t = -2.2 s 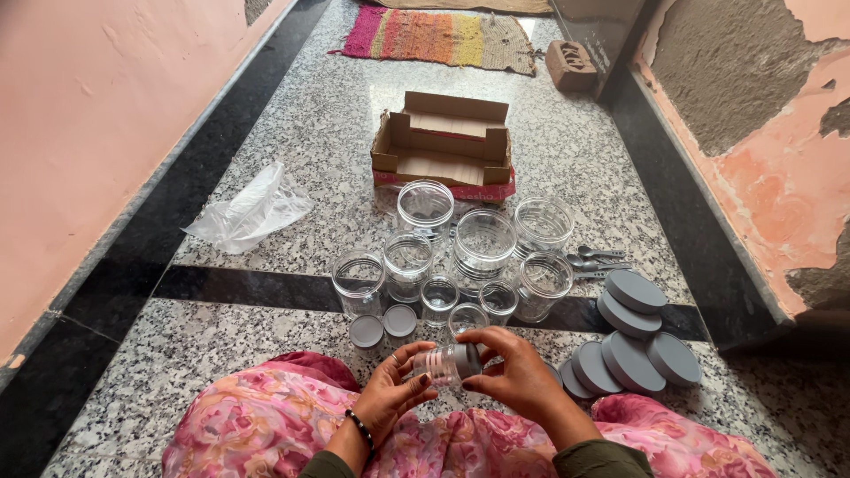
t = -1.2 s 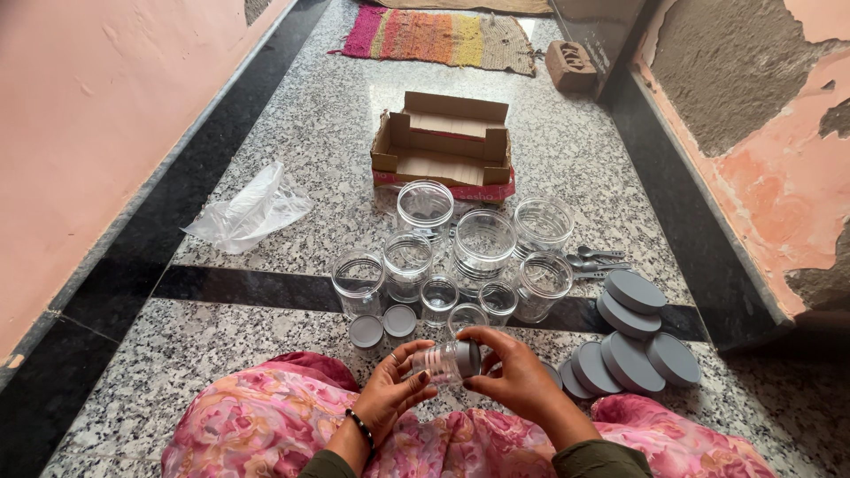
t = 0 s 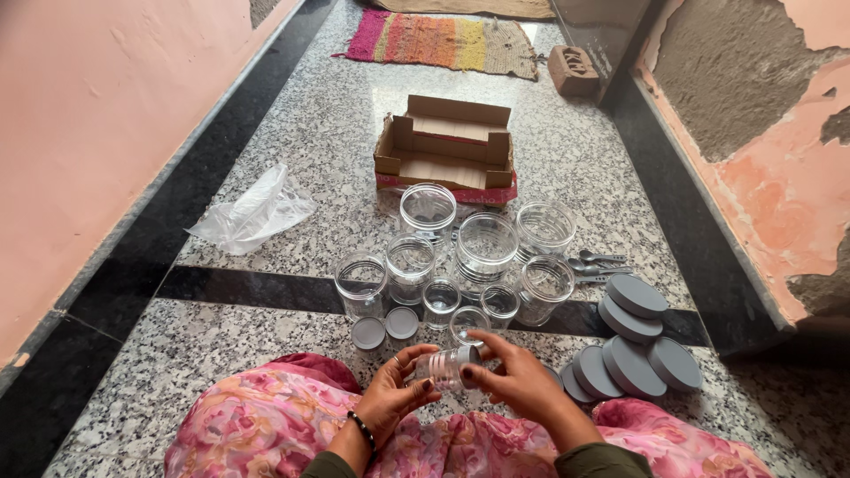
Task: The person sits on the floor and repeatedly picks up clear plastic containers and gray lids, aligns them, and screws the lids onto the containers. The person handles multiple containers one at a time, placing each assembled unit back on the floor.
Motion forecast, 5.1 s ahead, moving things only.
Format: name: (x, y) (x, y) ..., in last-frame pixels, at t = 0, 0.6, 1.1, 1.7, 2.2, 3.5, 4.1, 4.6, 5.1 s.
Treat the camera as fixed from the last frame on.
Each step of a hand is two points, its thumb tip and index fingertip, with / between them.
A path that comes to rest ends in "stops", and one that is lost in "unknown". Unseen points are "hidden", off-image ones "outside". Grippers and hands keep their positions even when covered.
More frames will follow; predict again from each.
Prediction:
small clear plastic jar: (438, 368) (440, 369) (438, 367) (438, 367) (438, 369) (455, 352) (457, 359) (443, 372) (430, 365)
small gray lid: (469, 364) (470, 365) (470, 362) (470, 363) (470, 365) (490, 351) (501, 362) (476, 371) (430, 358)
left hand: (432, 382)/(434, 348) (433, 381)/(434, 348) (431, 380)/(433, 349) (431, 380)/(433, 349) (433, 383)/(434, 350) outside/(459, 463) outside (442, 447)/(441, 446) (427, 402)/(420, 376)
right hand: (463, 373)/(469, 337) (471, 377)/(466, 336) (470, 369)/(469, 336) (465, 372)/(469, 344) (461, 368)/(467, 353) (466, 353)/(483, 338) (464, 364)/(483, 339) (455, 385)/(463, 343) (438, 375)/(435, 340)

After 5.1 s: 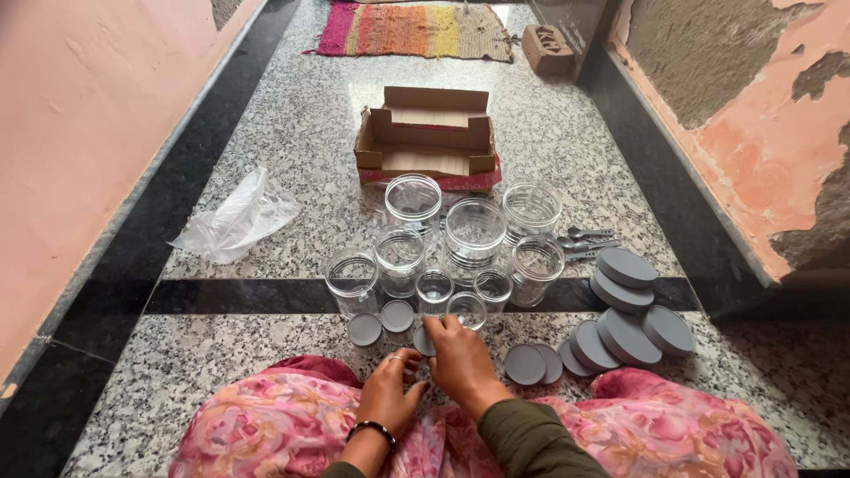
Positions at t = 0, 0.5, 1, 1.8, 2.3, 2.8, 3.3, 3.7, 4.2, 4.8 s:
small clear plastic jar: (426, 348) (434, 328) stops
small gray lid: (424, 339) (434, 319) stops
medium clear ribbed jar: (466, 315) (466, 315) (466, 315) (487, 314) (428, 338) (431, 340) (432, 349) stops
medium gray lid: (525, 364) (525, 364) (514, 360) (497, 354) (456, 390) (473, 332) (468, 341) stops
left hand: (427, 384)/(418, 360) (428, 380)/(422, 354) (432, 388)/(433, 339) (428, 368)/(413, 330) (400, 345)/(398, 321) (405, 346)/(402, 319) (412, 351)/(411, 325) stops
right hand: (435, 357)/(429, 323) (519, 335)/(506, 320) (521, 366)/(504, 340) (495, 372)/(492, 332) (476, 401)/(449, 361) (478, 355)/(470, 307) (469, 368)/(456, 313) (469, 363)/(461, 316) (470, 362)/(462, 307) (469, 352)/(465, 314)

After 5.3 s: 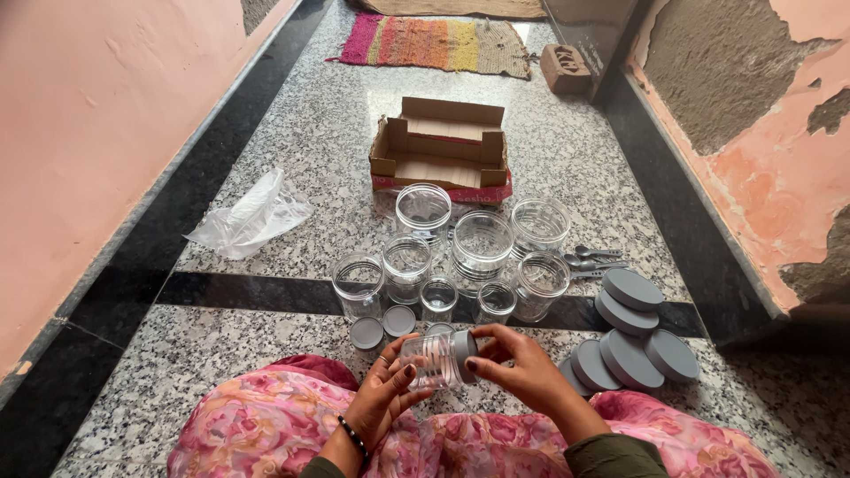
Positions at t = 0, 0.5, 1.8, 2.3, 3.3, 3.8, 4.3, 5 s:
medium clear ribbed jar: (428, 360) (429, 361) (429, 361) (429, 360) (429, 362) (430, 361) (498, 333) (479, 354)
medium gray lid: (465, 356) (466, 358) (465, 357) (465, 356) (463, 355) (465, 356) (521, 326) (480, 342)
left hand: (411, 366)/(411, 337) (410, 367)/(411, 338) (413, 368)/(412, 337) (412, 368)/(412, 338) (412, 369)/(413, 337) (415, 372)/(412, 337) (433, 383)/(423, 357) (449, 417)/(441, 362)
right hand: (467, 364)/(468, 335) (470, 346)/(472, 343) (468, 364)/(467, 332) (467, 354)/(465, 333) (466, 367)/(471, 333) (467, 366)/(473, 339) (509, 342)/(532, 304) (478, 363)/(493, 317)

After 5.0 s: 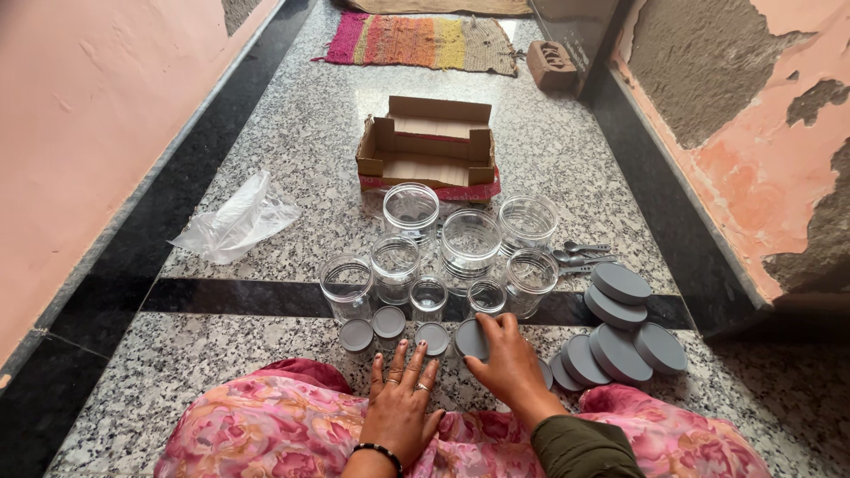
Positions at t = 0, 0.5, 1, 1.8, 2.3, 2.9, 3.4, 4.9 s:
medium clear ribbed jar: (486, 300) (486, 300) (486, 300) (493, 308) (478, 302) (419, 345) (421, 352) (417, 359)
medium gray lid: (539, 374) (526, 379) (513, 355) (506, 330) (502, 329) (451, 360) (456, 340) (451, 349)
left hand: (442, 414)/(433, 360) (444, 415)/(433, 358) (445, 416)/(433, 359) (445, 415)/(434, 361) (433, 382)/(413, 340) (396, 355)/(397, 332) (393, 352)/(401, 328) (389, 348)/(405, 332)
right hand: (469, 360)/(483, 313) (523, 366)/(525, 337) (516, 367)/(525, 336) (505, 352)/(507, 308) (495, 349)/(507, 311) (458, 383)/(451, 334) (461, 363)/(456, 312) (458, 356)/(457, 326)

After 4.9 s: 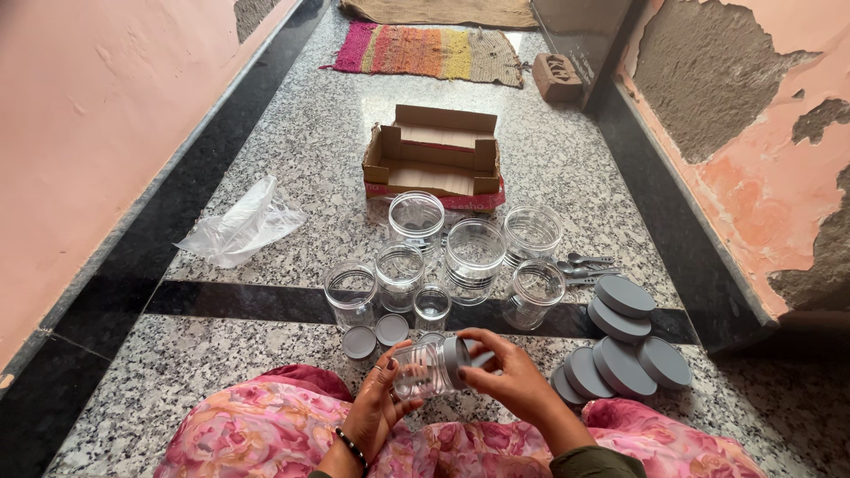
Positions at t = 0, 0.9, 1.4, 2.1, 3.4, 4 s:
left hand: (391, 358)/(407, 342) (391, 356)/(408, 343) (395, 359)/(408, 343) (396, 364)/(407, 346) (402, 371)/(411, 348) (404, 371)/(411, 348)
right hand: (460, 368)/(459, 338) (453, 377)/(456, 324) (455, 363)/(457, 331) (459, 372)/(457, 329) (460, 356)/(462, 357) (462, 361)/(466, 340)

